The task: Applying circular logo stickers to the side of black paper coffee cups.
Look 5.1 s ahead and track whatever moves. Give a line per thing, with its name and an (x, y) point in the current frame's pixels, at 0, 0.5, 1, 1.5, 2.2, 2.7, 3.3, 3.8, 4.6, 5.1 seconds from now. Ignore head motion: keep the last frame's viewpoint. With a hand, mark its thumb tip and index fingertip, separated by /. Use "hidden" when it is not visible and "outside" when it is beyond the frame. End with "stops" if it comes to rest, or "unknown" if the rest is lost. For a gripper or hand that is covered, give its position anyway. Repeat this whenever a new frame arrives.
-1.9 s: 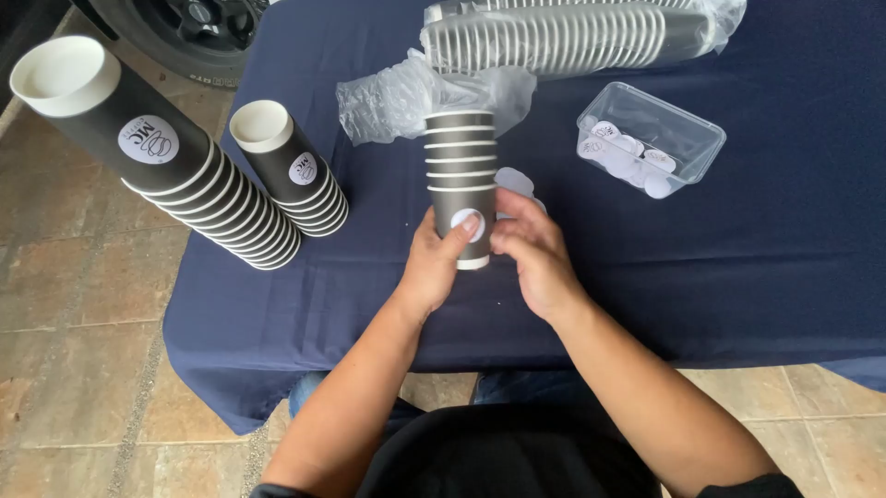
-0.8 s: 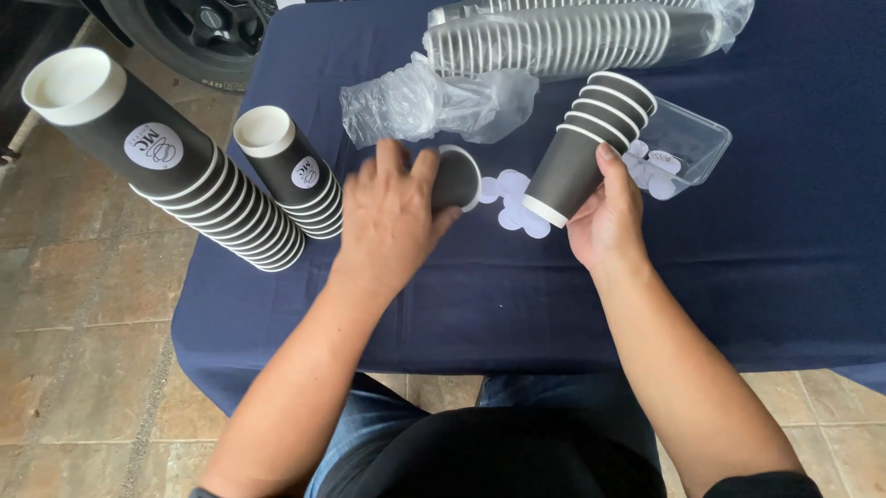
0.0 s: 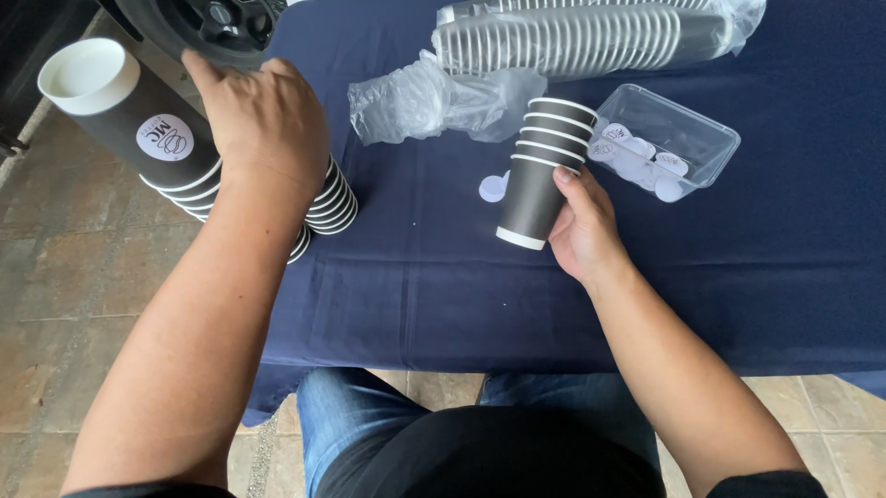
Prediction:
black paper cup: (349, 155) (281, 139) stops
black paper cup: (533, 203) (487, 216) (437, 198) (432, 198) (372, 200) stops
short stack of black paper cups: (545, 169) (495, 178) (440, 170) (436, 173) (373, 180) stops
round white logo sticker: hidden hidden hidden (620, 125) (536, 213) (510, 228) (508, 237) stops
left hand: (287, 95)/(260, 91) (519, 210)/(478, 186) (458, 191)/(411, 181) (459, 199)/(400, 157) (516, 228)/(516, 231) (506, 235)/(508, 231) (509, 251)/(510, 241) stops
right hand: (559, 170)/(539, 153) (542, 167)/(508, 169) (599, 148)/(607, 138) (617, 122)/(626, 120) (540, 208)/(538, 194) (505, 248)/(512, 231) (511, 257)/(514, 248) (512, 257)/(514, 248) (511, 256)/(511, 247) (510, 257)/(510, 242)

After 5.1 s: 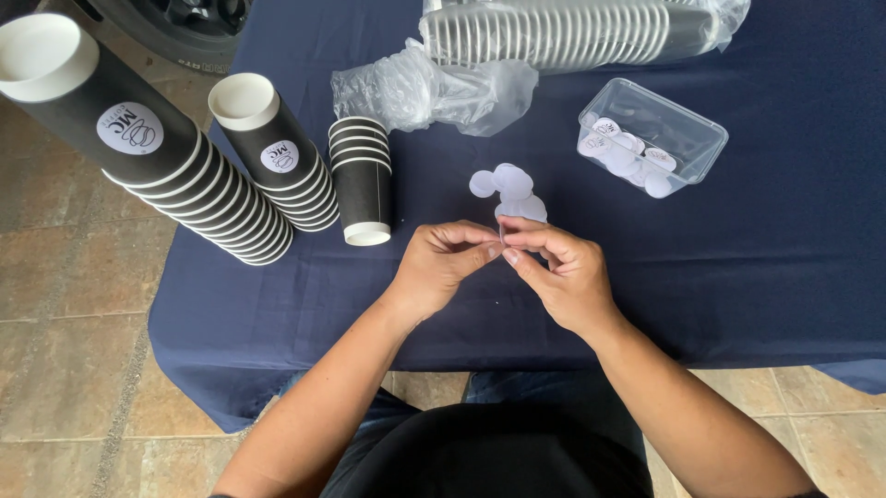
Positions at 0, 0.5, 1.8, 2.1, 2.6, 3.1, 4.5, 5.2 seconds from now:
black paper cup: (364, 202) (364, 202) (364, 202) (364, 202) (364, 202) (364, 202) (364, 202) (398, 196)
short stack of black paper cups: (361, 174) (361, 174) (361, 174) (361, 174) (361, 174) (361, 174) (361, 174) (395, 168)
round white logo sticker: (501, 234) (501, 234) (502, 236) (505, 235) (504, 235) (504, 235) (481, 210) (528, 204)
left hand: (504, 248)/(503, 238) (504, 248)/(504, 240) (501, 250)/(507, 240) (507, 253)/(512, 240) (509, 248)/(509, 240) (507, 247)/(509, 240) (486, 233)/(490, 226) (417, 216)/(380, 166)
right hand: (504, 254)/(504, 239) (507, 254)/(505, 240) (497, 253)/(499, 239) (503, 253)/(505, 240) (506, 254)/(507, 240) (506, 251)/(505, 239) (493, 227)/(489, 213) (544, 217)/(539, 208)

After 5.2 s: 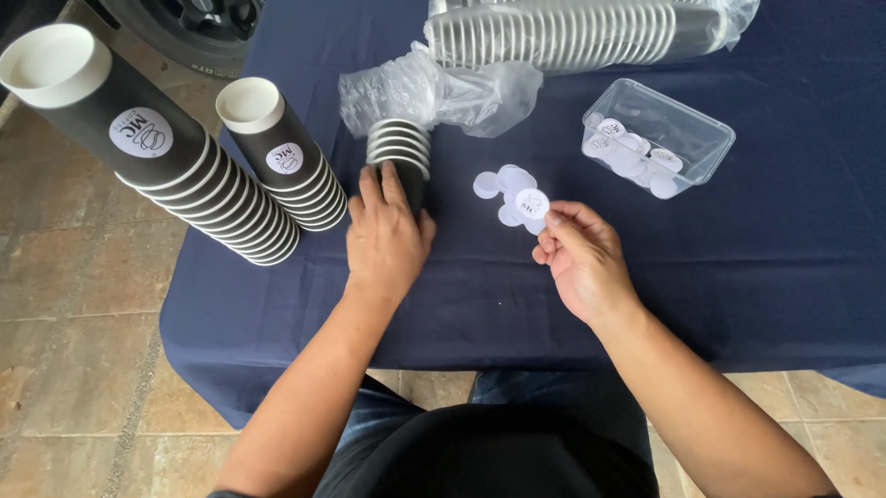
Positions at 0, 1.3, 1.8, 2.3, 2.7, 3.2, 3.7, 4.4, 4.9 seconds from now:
black paper cup: (400, 196) (472, 226) (476, 228) (476, 233) (477, 234) (476, 233) (475, 233) (476, 232) (469, 233)
short stack of black paper cups: (399, 169) (466, 188) (476, 188) (478, 193) (479, 193) (477, 193) (474, 193) (478, 189) (469, 192)
round white logo sticker: (532, 205) (548, 175) (495, 233) (485, 237) (487, 236) (485, 233) (487, 231) (481, 230) (473, 234)
left hand: (422, 216)/(384, 167) (473, 208)/(483, 205) (464, 206)/(482, 194) (461, 211)/(478, 194) (479, 227)/(477, 194) (490, 233)/(479, 194) (493, 229)/(481, 195) (500, 225)/(486, 201) (504, 235)/(472, 198)
right hand: (548, 217)/(542, 208) (536, 228)/(555, 187) (512, 229)/(505, 228) (499, 231)/(493, 232) (501, 230)/(496, 231) (497, 227)/(493, 230) (497, 225)/(495, 227) (491, 223)/(507, 196) (483, 249)/(497, 197)

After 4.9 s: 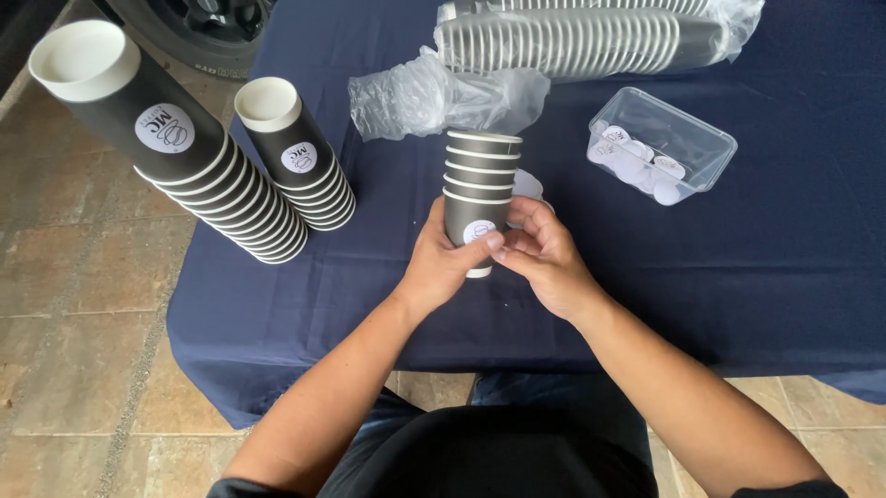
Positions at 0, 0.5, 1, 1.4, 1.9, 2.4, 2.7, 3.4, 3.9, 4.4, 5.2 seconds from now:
black paper cup: (476, 234) (481, 229) (493, 231) (481, 239) (403, 193) (323, 147) (275, 119) stops
short stack of black paper cups: (479, 192) (483, 188) (512, 197) (555, 171) (530, 194) (498, 205) (477, 190) (428, 178) (427, 180) stops
round white logo sticker: (479, 235) (492, 226) (511, 243) (493, 256) (420, 214) (342, 170) (294, 143) stops
round white logo sticker: hidden hidden hidden hidden hidden hidden hidden hidden (616, 138) (565, 179) (516, 237)
left hand: (512, 236)/(480, 199) (467, 197)/(469, 187) (518, 263)/(476, 190) (495, 278)/(464, 225) (316, 44)/(273, 25) (332, 86)/(285, 14) (491, 236)/(438, 175) (441, 209)/(392, 172) (441, 212)/(388, 167) (498, 234)/(502, 232) (514, 245)/(517, 239)
right hand: (490, 250)/(504, 199) (478, 243)/(496, 191) (517, 195)/(514, 188) (573, 159)/(554, 160) (548, 182)/(532, 175) (504, 192)/(501, 186) (473, 171)/(475, 182) (597, 159)/(606, 144) (627, 132)/(627, 132) (578, 185)/(572, 173) (529, 246)/(521, 242)

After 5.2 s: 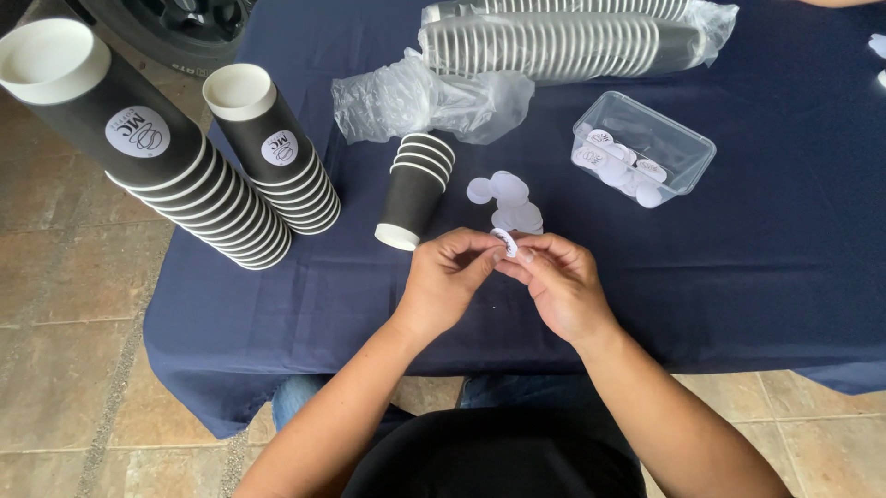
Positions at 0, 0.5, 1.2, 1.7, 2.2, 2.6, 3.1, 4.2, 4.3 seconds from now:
right hand: (518, 251)/(510, 247) (515, 255)/(508, 246) (510, 259)/(505, 250) (511, 259)/(507, 249) (509, 260)/(507, 250) stops

